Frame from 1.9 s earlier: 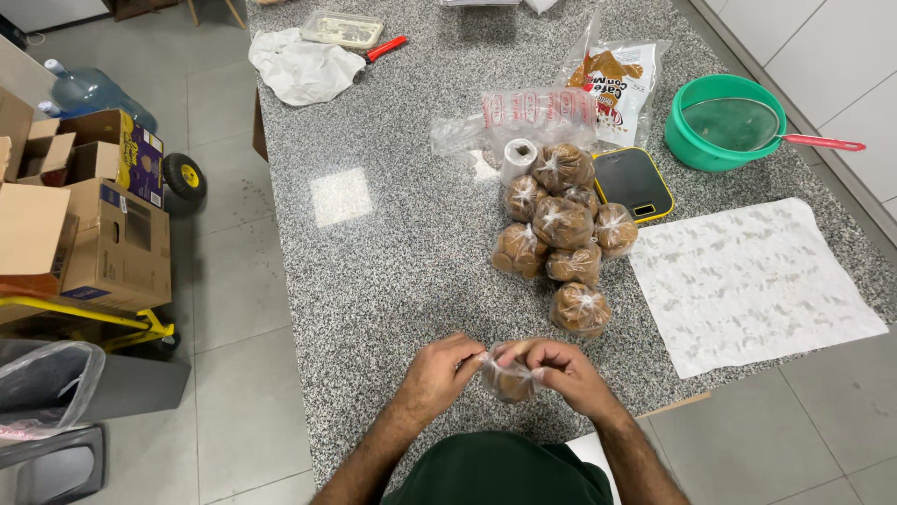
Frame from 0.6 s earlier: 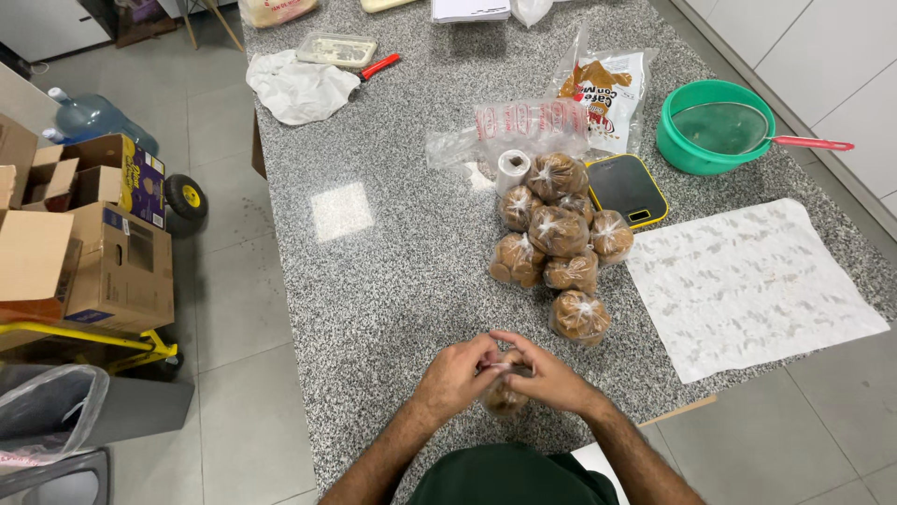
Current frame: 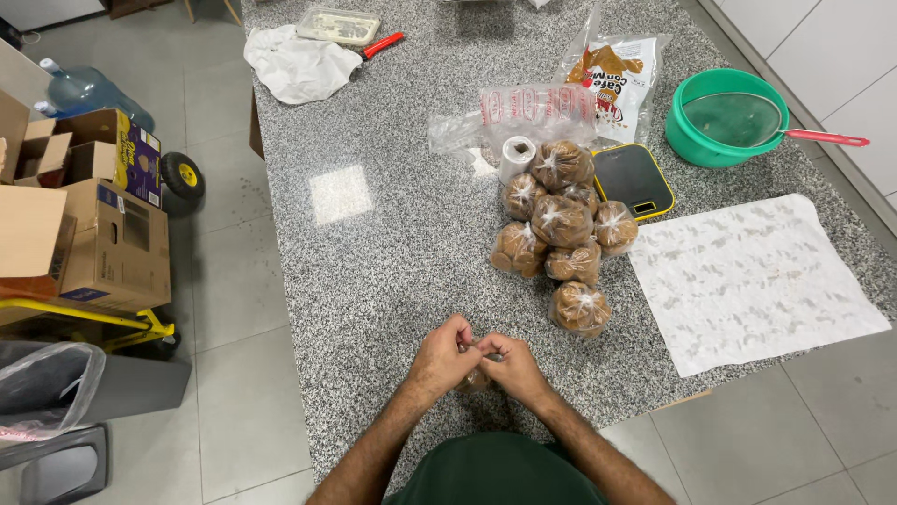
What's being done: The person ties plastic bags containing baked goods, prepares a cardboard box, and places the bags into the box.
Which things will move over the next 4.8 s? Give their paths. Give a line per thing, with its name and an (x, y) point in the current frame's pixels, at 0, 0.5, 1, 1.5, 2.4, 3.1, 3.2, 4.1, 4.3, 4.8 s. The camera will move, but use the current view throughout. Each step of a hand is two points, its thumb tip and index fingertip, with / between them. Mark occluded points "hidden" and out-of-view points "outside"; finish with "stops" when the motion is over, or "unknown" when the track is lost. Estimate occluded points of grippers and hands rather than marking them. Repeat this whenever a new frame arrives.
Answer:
clear plastic bag of baked goods: (476, 373) (480, 360) (484, 350) (481, 361) (486, 350) (480, 359) (478, 359) (485, 351) (486, 353) (488, 359)
left hand: (484, 357)/(470, 351) (475, 354)/(460, 349) (486, 360)/(469, 358) (481, 380)/(488, 335) (479, 347)/(484, 334) (475, 346)/(472, 344) (476, 346)/(468, 340) (480, 362)/(477, 353) (487, 367)/(487, 359) (480, 358)/(479, 345)
right hand: (473, 368)/(474, 361) (482, 346)/(475, 344) (484, 356)/(482, 349) (489, 370)/(479, 359) (488, 350)/(487, 350) (482, 357)/(480, 352) (478, 359)/(476, 353) (490, 376)/(498, 346) (501, 367)/(502, 359) (494, 378)/(500, 392)

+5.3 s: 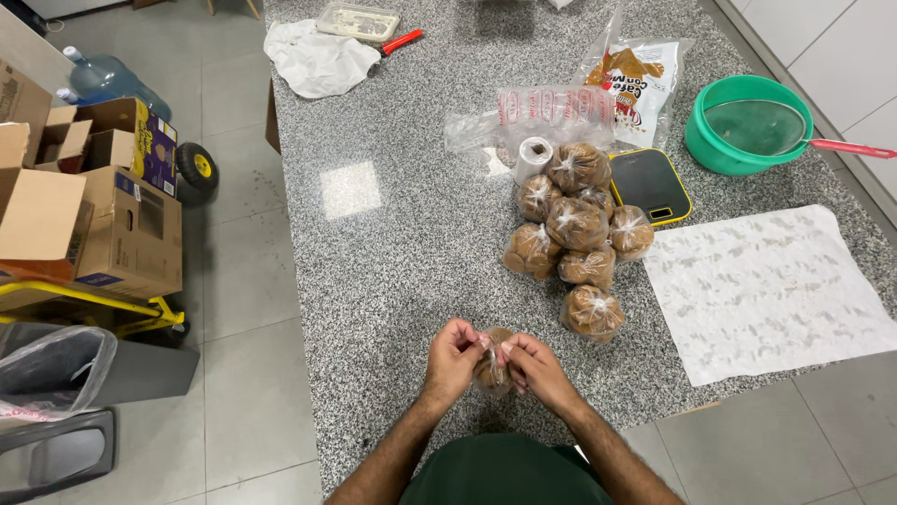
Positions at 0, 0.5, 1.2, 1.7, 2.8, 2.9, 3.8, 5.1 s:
left hand: (487, 347)/(478, 348) (491, 363)/(492, 369) (502, 367)/(501, 375) (512, 379)/(515, 376) (499, 369)/(483, 352) (492, 358)/(483, 350) (490, 369)/(461, 363) (488, 346)/(498, 326)
right hand: (507, 353)/(503, 369) (498, 353)/(497, 364) (505, 359)/(495, 344) (503, 374)/(497, 364) (500, 384)/(499, 376) (501, 378)/(501, 374) (496, 367)/(502, 363) (493, 347)/(507, 348)

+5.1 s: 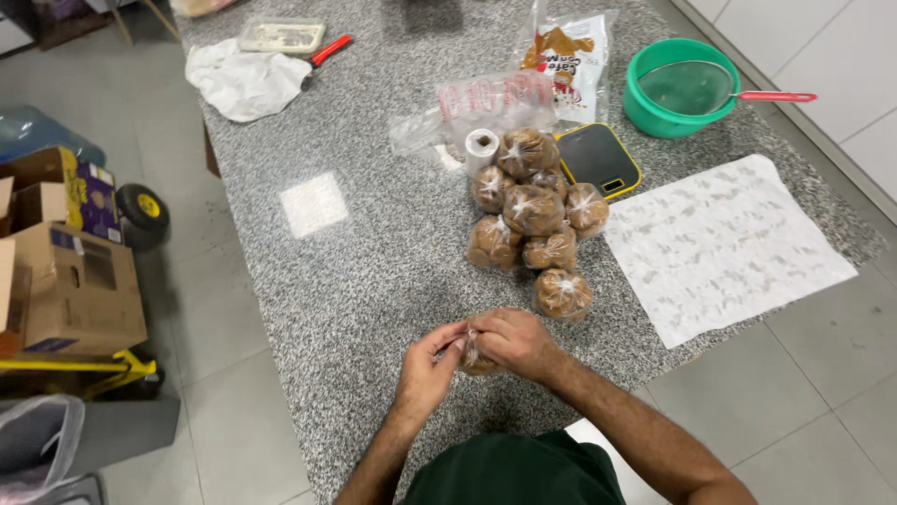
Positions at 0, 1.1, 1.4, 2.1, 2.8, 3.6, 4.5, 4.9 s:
clear plastic bag of baked goods: (475, 352) (475, 361) (477, 358) (562, 168) (522, 168) stops
left hand: (463, 350)/(471, 328) (463, 376)/(455, 381) (459, 368)/(448, 357) (501, 338)/(495, 317) (426, 329)/(465, 322) (428, 316)/(451, 302) (500, 396)/(444, 303) (461, 377)/(475, 359)
right hand: (467, 352)/(482, 350) (488, 365)/(485, 363) (499, 365)/(496, 337) (542, 199)/(597, 150) (454, 420)/(435, 344) (456, 397)/(447, 321) (493, 358)/(465, 351) (679, 472)/(609, 353)

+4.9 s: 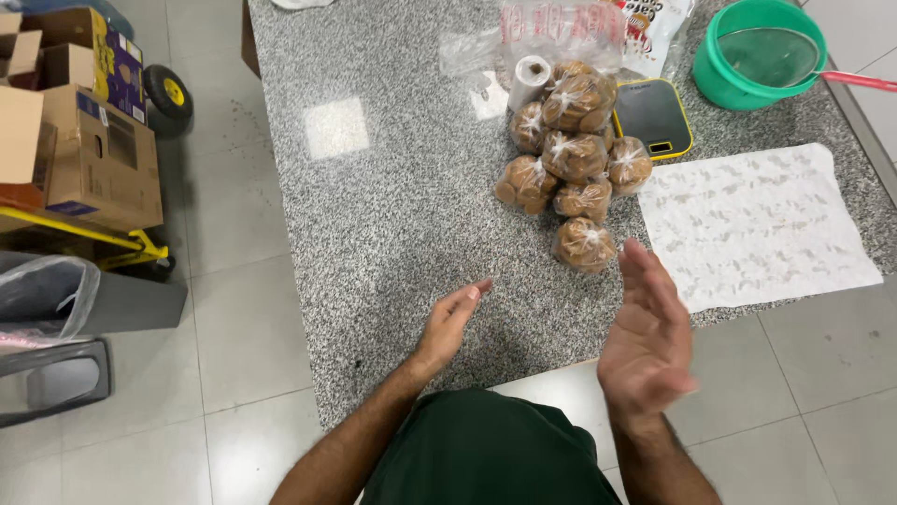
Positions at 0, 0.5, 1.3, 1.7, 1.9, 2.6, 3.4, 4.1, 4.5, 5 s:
left hand: (476, 301)/(491, 288) (291, 366)/(281, 346) (485, 462)/(478, 444) (443, 452)/(436, 421) (444, 458)/(432, 426) outside/(515, 496) outside outside (43, 422)/(42, 412) outside
right hand: (697, 397)/(650, 283) (531, 349)/(531, 343) (495, 428)/(496, 432) (489, 431)/(490, 433) (483, 416)/(484, 412) outside outside (243, 476)/(255, 454) (111, 386)/(126, 369) (47, 234)/(80, 235)

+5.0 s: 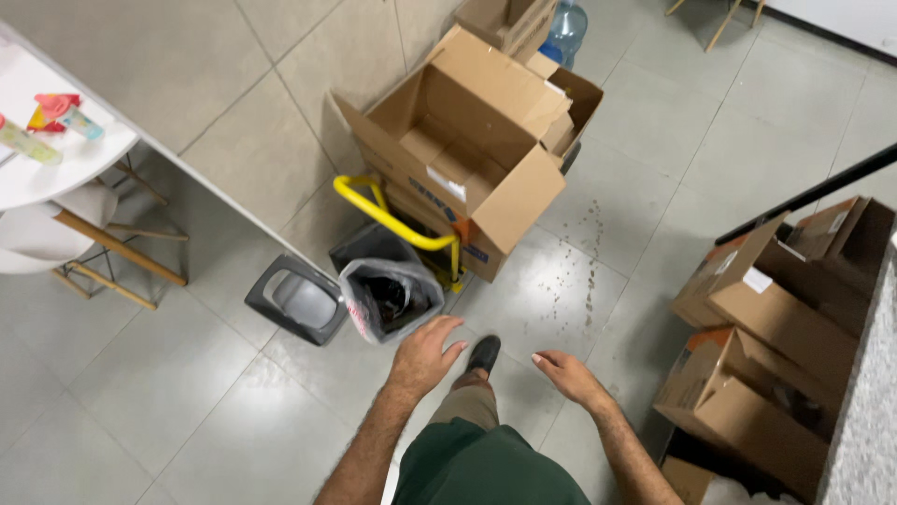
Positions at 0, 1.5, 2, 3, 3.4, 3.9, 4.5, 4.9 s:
large open cardboard box: (451, 146) (547, 240) (637, 428) outside outside outside outside outside
left hand: (467, 350)/(466, 327) (525, 178)/(529, 152) (617, 384)/(679, 349) outside outside outside outside outside
right hand: (537, 364)/(539, 363) (634, 270)/(641, 254) outside outside outside outside outside outside

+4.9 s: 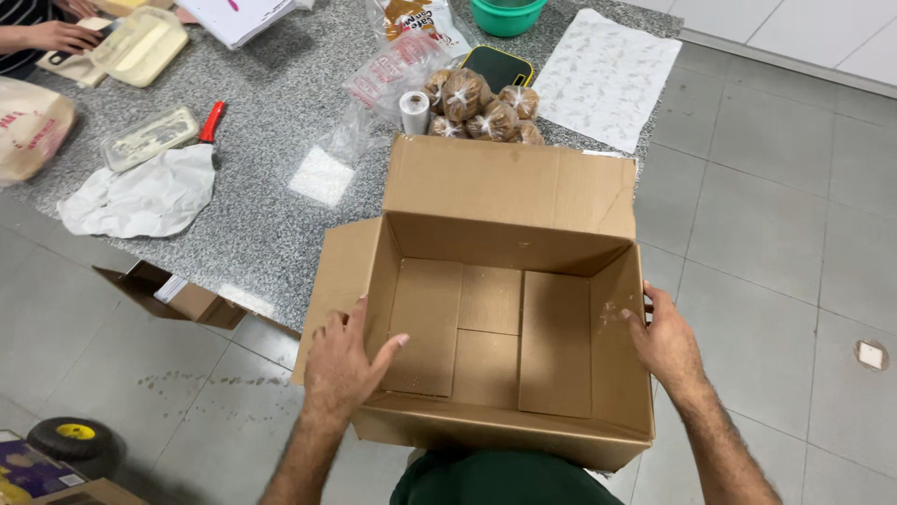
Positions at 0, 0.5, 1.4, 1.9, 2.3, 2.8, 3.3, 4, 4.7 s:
clear plastic bag of baked goods: (464, 94) (464, 94) (464, 94) (464, 94) (464, 94) (464, 94) (464, 94) (464, 94) (451, 74)
large open cardboard box: (500, 325) (498, 321) (507, 321) (505, 311) (508, 307) (507, 296) (502, 306) (468, 270) (461, 251)
left hand: (405, 345)/(362, 302) (427, 226)/(424, 191) (386, 194)/(419, 211) (385, 202)/(420, 223) (401, 181)/(423, 195) (446, 213)/(427, 176) (428, 206)/(431, 180) (450, 115)/(421, 135) (479, 109)/(466, 71)
right hand: (632, 322)/(645, 296) (631, 326)/(648, 294) (673, 215)/(600, 234) (668, 229)/(618, 257) (648, 198)/(612, 228) (631, 209)/(632, 196) (593, 238)/(611, 220) (534, 206)/(568, 202) (473, 119)/(489, 92)

